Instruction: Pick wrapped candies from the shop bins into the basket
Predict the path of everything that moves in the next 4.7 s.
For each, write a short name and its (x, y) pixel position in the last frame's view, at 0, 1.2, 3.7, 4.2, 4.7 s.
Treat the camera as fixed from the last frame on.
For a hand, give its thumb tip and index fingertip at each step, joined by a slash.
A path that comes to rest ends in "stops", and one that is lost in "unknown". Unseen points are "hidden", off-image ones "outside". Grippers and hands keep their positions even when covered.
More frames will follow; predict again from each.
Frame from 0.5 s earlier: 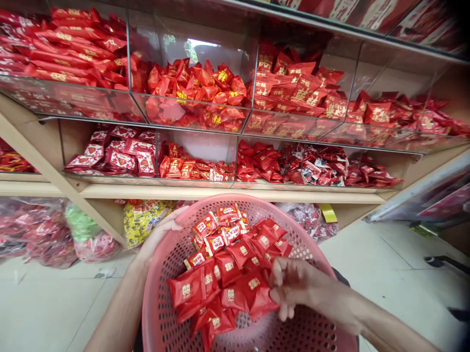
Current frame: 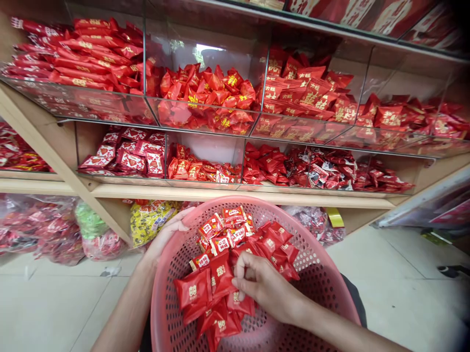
pink perforated plastic basket: (251, 288) (245, 294) (283, 246) (294, 249) (301, 261)

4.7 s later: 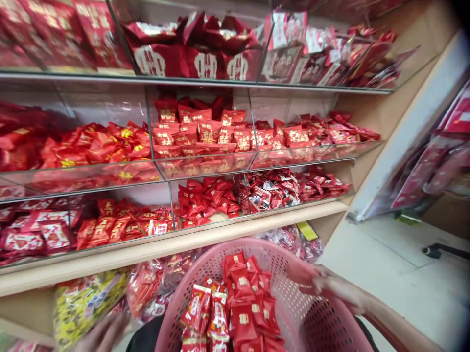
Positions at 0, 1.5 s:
left hand: (138, 304)/(140, 300) (191, 252)/(200, 248)
right hand: (317, 291)/(289, 270) (304, 258)/(289, 249)

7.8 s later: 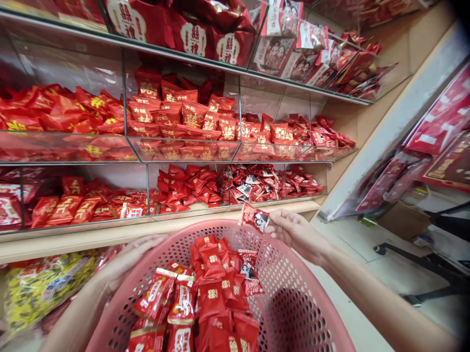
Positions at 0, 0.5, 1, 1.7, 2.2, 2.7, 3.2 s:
red candy packet with cartoon couple: (254, 217) (227, 255) (234, 252) (247, 258) (241, 260) stops
left hand: (165, 235)/(167, 240) (213, 263)/(209, 271) (214, 255)/(210, 264) (237, 237)/(236, 245) (233, 237)/(232, 243) (171, 233)/(175, 236) (134, 250)/(154, 242)
right hand: (269, 214)/(273, 220) (245, 249)/(249, 258) (252, 247)/(255, 256) (253, 269)/(259, 276) (253, 258)/(259, 261) (249, 194)/(251, 200) (249, 192)/(249, 193)

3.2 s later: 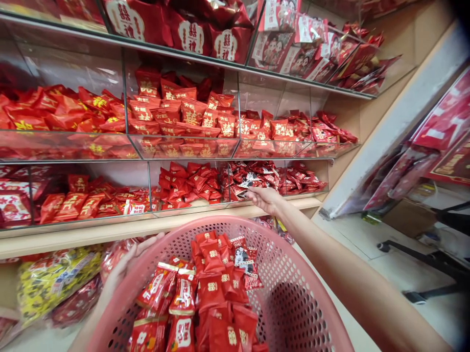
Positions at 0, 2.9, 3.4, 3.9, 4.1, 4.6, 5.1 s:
red candy packet with cartoon couple: (241, 192) (254, 262) stops
red candy packet with cartoon couple: hidden (252, 180) (261, 190) (261, 275) (261, 288) (253, 298) (255, 311)
right hand: (250, 189)/(250, 189) (259, 183)/(259, 182) (269, 191)/(270, 191) (275, 267)/(280, 274) (274, 282)/(279, 288) (272, 303)/(274, 310) (269, 295)/(279, 302)

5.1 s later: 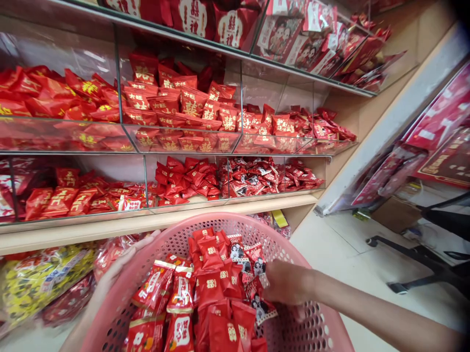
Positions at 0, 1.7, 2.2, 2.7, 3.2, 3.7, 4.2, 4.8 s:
red candy packet with cartoon couple: hidden (261, 200) (265, 267) (260, 272) (252, 278) (248, 285) (252, 292) (252, 292)
right hand: (269, 290)/(278, 297) (263, 204)/(269, 208) (279, 269)/(285, 277) (282, 286)/(284, 302) (274, 286)/(266, 295) (267, 300)/(260, 299) (235, 191)/(236, 189) (237, 182)/(238, 186)

